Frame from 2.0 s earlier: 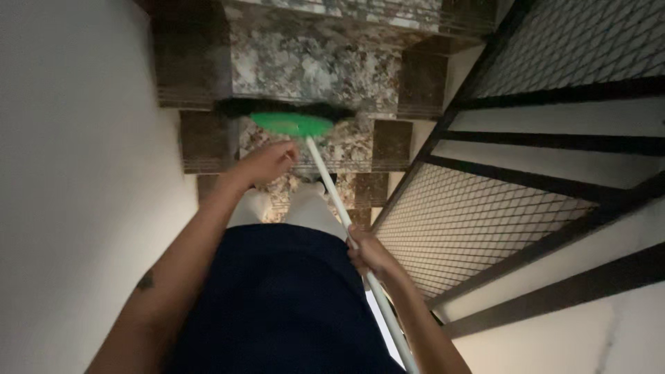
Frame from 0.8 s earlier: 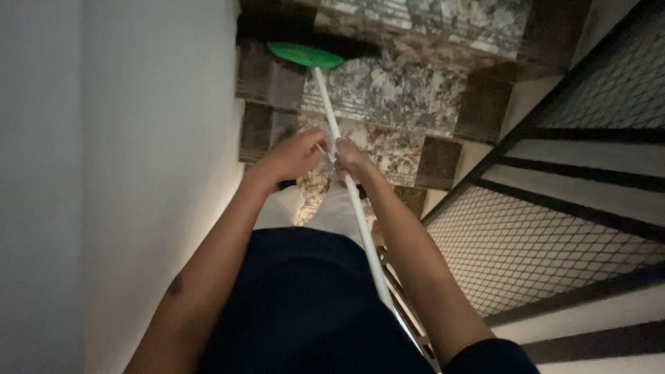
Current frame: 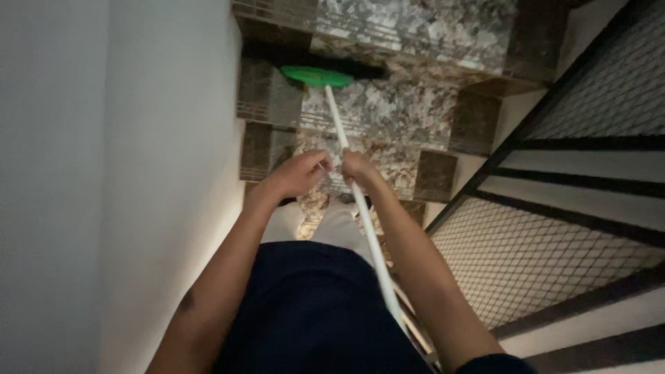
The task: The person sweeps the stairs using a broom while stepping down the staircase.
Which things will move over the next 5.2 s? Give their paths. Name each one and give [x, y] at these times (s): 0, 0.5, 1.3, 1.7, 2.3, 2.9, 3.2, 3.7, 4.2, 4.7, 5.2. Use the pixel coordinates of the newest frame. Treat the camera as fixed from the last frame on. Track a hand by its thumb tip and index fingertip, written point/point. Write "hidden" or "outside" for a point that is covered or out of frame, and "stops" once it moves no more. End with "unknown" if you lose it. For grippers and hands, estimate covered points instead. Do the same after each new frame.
green broom with white handle: [343, 140] [392, 165] [330, 145] [359, 162] [357, 179] [341, 184] [385, 160] [357, 202] [337, 148] [393, 232] [427, 192]
left hand: [320, 172]/[325, 167] [321, 169]/[326, 166] [320, 156]/[324, 153] [322, 162]/[325, 161] [307, 164]/[312, 161] [309, 162]/[315, 159] [313, 159]/[319, 155] [317, 181]/[322, 180] [322, 175]/[329, 172] [387, 189]/[388, 193] [382, 200]/[386, 202]
right hand: [344, 147]/[343, 167] [397, 181]/[390, 196] [327, 165]/[331, 169] [372, 200]/[373, 214] [374, 215]/[369, 212] [363, 225]/[355, 208] [400, 190]/[396, 206] [376, 236]/[379, 258] [342, 167]/[336, 179] [411, 268]/[413, 293] [435, 215]/[425, 231]

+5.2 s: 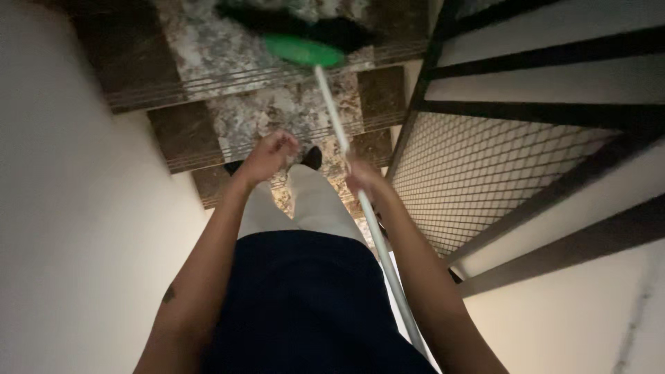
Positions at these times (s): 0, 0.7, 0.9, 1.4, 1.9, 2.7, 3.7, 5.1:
green broom with white handle: [337, 125] [306, 123] [323, 156] [381, 155] [421, 96] [444, 91] [427, 109] [364, 102]
left hand: [290, 147]/[295, 148] [274, 150]/[279, 150] [267, 152]/[271, 156] [327, 127]/[328, 131] [378, 103]/[376, 109] [426, 85]/[435, 72] [430, 148]/[431, 145] [366, 132]/[364, 128]
right hand: [353, 145]/[349, 164] [329, 165]/[331, 190] [342, 189]/[349, 213] [398, 186]/[399, 211] [441, 129]/[445, 153] [461, 109]/[456, 119] [467, 159]/[462, 176] [403, 134]/[406, 152]

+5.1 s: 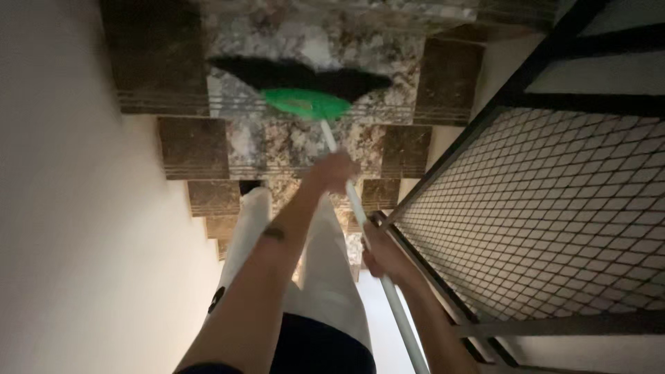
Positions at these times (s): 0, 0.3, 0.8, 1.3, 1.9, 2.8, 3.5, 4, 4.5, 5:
green broom with white handle: [340, 166] [323, 194] [262, 163] [254, 156] [246, 185] [243, 179] [170, 61] [170, 38] [181, 6] [188, 17]
left hand: [340, 190]/[339, 186] [336, 229]/[341, 223] [281, 183]/[282, 180] [264, 154]/[261, 151] [269, 216]/[269, 215] [258, 168]/[247, 168] [216, 110]/[207, 110] [210, 83]/[207, 74] [211, 58]/[209, 52] [222, 72]/[216, 71]
right hand: [369, 226]/[366, 248] [362, 279]/[366, 306] [291, 225]/[290, 248] [261, 194]/[267, 212] [263, 253]/[268, 213] [236, 219]/[247, 177] [220, 153]/[219, 117] [205, 113]/[204, 96] [207, 98]/[223, 74] [207, 107]/[213, 96]

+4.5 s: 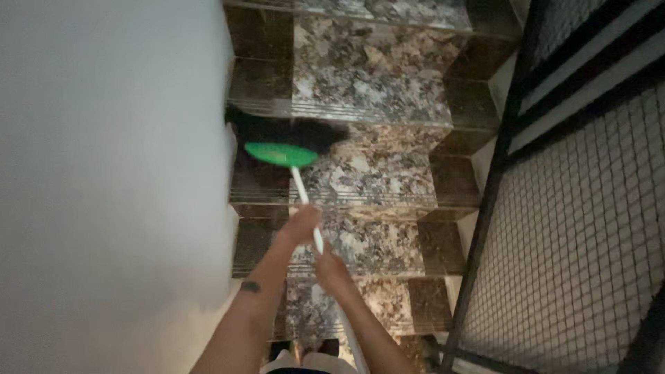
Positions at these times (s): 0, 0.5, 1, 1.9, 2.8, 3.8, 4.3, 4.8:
green broom with white handle: [304, 199] [310, 205] [313, 243] [332, 276] [421, 285] [422, 248] [397, 288] [336, 274]
left hand: [315, 229]/[314, 225] [323, 238]/[320, 237] [326, 276]/[324, 271] [365, 305]/[352, 314] [454, 329]/[443, 331] [432, 268]/[430, 271] [411, 329]/[409, 326] [336, 282]/[336, 279]
right hand: [318, 256]/[328, 239] [323, 263]/[324, 255] [326, 294]/[324, 295] [358, 352]/[358, 353] outside [444, 295]/[437, 297] [424, 343]/[422, 352] [343, 291]/[343, 302]

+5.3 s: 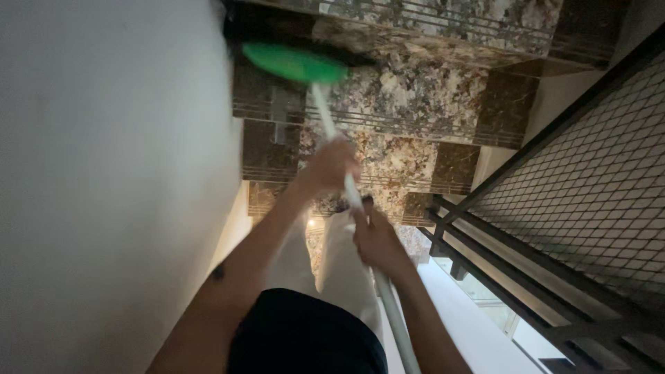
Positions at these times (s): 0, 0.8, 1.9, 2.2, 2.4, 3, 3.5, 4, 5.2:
green broom with white handle: [337, 145] [341, 133] [340, 137] [365, 124] [381, 89] [384, 119] [381, 116] [379, 106] [486, 69]
left hand: [354, 182]/[349, 184] [361, 173]/[358, 169] [358, 181]/[351, 177] [390, 162]/[379, 170] [385, 128]/[383, 124] [398, 168]/[390, 168] [378, 159]/[376, 155] [403, 148]/[389, 153] [469, 93]/[474, 93]
right hand: [355, 210]/[353, 219] [361, 195]/[362, 201] [358, 198]/[358, 198] [385, 213]/[384, 200] [392, 150]/[392, 145] [395, 205]/[394, 193] [384, 183]/[383, 181] [387, 192]/[389, 186] [483, 127]/[477, 128]

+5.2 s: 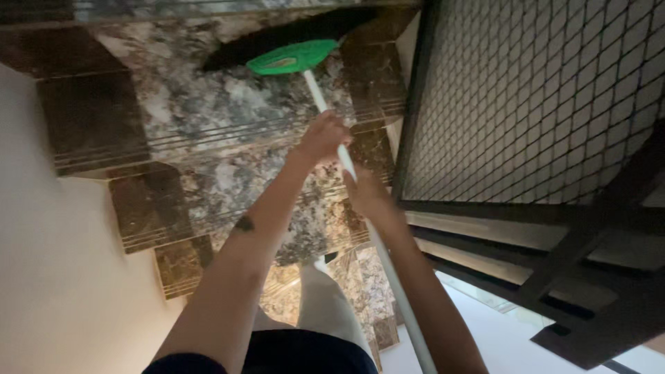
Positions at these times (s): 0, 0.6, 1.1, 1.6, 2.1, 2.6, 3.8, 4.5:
green broom with white handle: [334, 130] [359, 171] [371, 148] [373, 179] [344, 211] [226, 254] [214, 284] [219, 292]
left hand: [335, 150]/[339, 149] [381, 221]/[389, 219] [371, 175]/[370, 170] [390, 228]/[388, 225] [366, 252]/[359, 253] [261, 280]/[258, 282] [254, 321]/[248, 308] [252, 321]/[253, 318]
right hand: [347, 175]/[349, 176] [399, 248]/[397, 244] [384, 187]/[378, 189] [403, 256]/[401, 250] [373, 277]/[373, 272] [264, 313]/[271, 307] [230, 333]/[241, 328] [243, 345]/[253, 346]

